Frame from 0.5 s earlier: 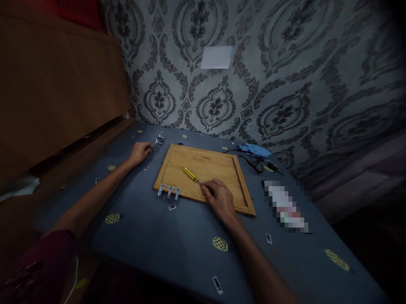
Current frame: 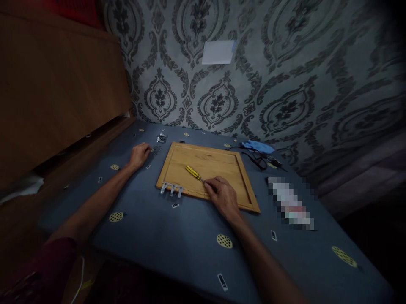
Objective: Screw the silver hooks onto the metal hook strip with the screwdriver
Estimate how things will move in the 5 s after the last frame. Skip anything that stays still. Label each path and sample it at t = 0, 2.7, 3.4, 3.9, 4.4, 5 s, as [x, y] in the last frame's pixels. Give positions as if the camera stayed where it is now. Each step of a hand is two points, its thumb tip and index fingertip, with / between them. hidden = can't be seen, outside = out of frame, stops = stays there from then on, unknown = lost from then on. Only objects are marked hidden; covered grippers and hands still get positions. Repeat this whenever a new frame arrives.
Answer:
silver metal hook: hidden [187, 188] [192, 196] stops
right hand: [206, 183]/[202, 184] [184, 195]/[182, 199] [189, 200]/[186, 209] [188, 200]/[184, 206] [195, 202]/[188, 196] [199, 207]/[188, 196]

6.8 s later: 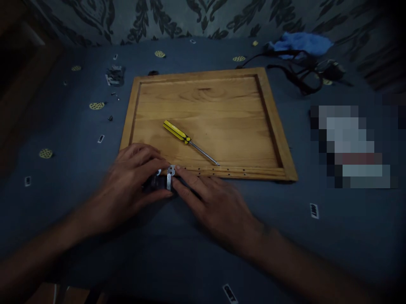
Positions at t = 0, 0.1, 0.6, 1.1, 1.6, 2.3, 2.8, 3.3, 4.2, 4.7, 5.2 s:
left hand: [175, 190]/[172, 169] [175, 189]/[172, 169] [176, 190]/[172, 169] [172, 193]/[162, 160] [174, 189]/[168, 169] [174, 191]/[167, 170] [174, 191]/[168, 169] [173, 189]/[168, 170] [143, 148]/[145, 148] [145, 149]/[146, 149] [141, 142]/[141, 141]
right hand: [187, 191]/[168, 179] [185, 191]/[167, 180] [186, 190]/[168, 180] [191, 188]/[171, 181] [191, 188]/[170, 181] [188, 190]/[177, 182] [186, 191]/[174, 181] [185, 191]/[168, 180] stops

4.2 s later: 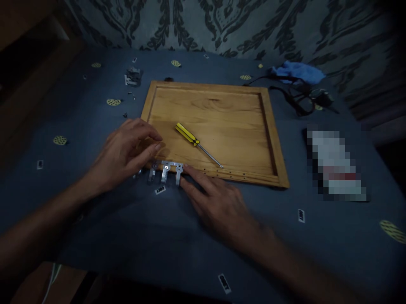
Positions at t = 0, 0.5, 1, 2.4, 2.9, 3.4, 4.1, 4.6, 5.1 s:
left hand: [161, 143]/[160, 144] [162, 144]/[160, 146] [160, 138]/[157, 138] [180, 182]/[181, 166] [180, 181]/[182, 166] [180, 185]/[181, 167] stops
right hand: [196, 187]/[178, 179] [196, 188]/[178, 179] [192, 188]/[177, 178] [188, 193]/[194, 205] [186, 195]/[193, 205] [186, 196]/[191, 205] [186, 194]/[188, 196] [187, 195]/[185, 185] [187, 195]/[185, 187]

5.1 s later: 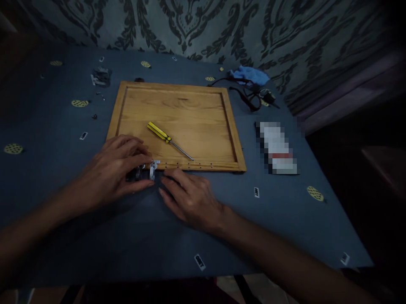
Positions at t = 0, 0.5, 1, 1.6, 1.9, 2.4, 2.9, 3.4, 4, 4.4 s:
left hand: [154, 179]/[154, 162] [154, 179]/[154, 163] [153, 179]/[155, 163] [154, 179]/[154, 163] [141, 161]/[143, 150] [133, 144]/[135, 147] [99, 113]/[103, 121] [95, 111]/[89, 104] [104, 108]/[99, 100] [100, 106]/[94, 98]
right hand: [160, 188]/[161, 182] [160, 187]/[160, 183] [161, 185]/[156, 173] [172, 181]/[153, 171] [176, 181]/[153, 170] [175, 182]/[153, 172] [172, 182]/[154, 171] [172, 180]/[155, 172] [176, 181]/[155, 171] [176, 180]/[154, 172]

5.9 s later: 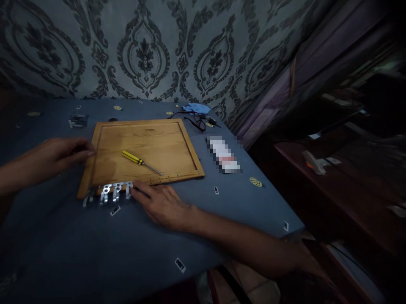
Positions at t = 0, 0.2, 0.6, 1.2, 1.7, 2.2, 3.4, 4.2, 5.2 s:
small screw: [95, 152] [114, 167] [121, 180] [128, 182] [130, 181] [131, 181] [131, 181] [131, 180] hidden
left hand: [95, 153]/[91, 157] [116, 165]/[103, 169] [120, 186]/[114, 187] [128, 184]/[126, 186] [131, 183]/[126, 186] [131, 183]/[126, 186] [133, 183]/[126, 186] stops
right hand: [143, 201]/[129, 192] [144, 201]/[129, 191] [147, 200]/[128, 190] [148, 199]/[129, 190] stops

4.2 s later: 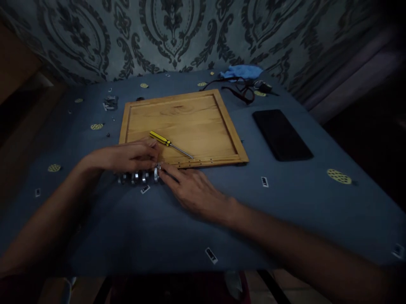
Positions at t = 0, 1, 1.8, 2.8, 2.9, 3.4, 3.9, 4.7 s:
left hand: [159, 166]/[151, 170] [162, 165]/[151, 169] [163, 165]/[154, 167] [157, 191]/[155, 165] [160, 192]/[156, 166] [162, 181]/[159, 167] stops
right hand: [178, 182]/[157, 172] [178, 181]/[158, 173] [177, 182]/[156, 173] [173, 181]/[158, 173] [174, 181]/[158, 174] [175, 182]/[157, 173] [173, 182]/[158, 173] [169, 181]/[156, 170]

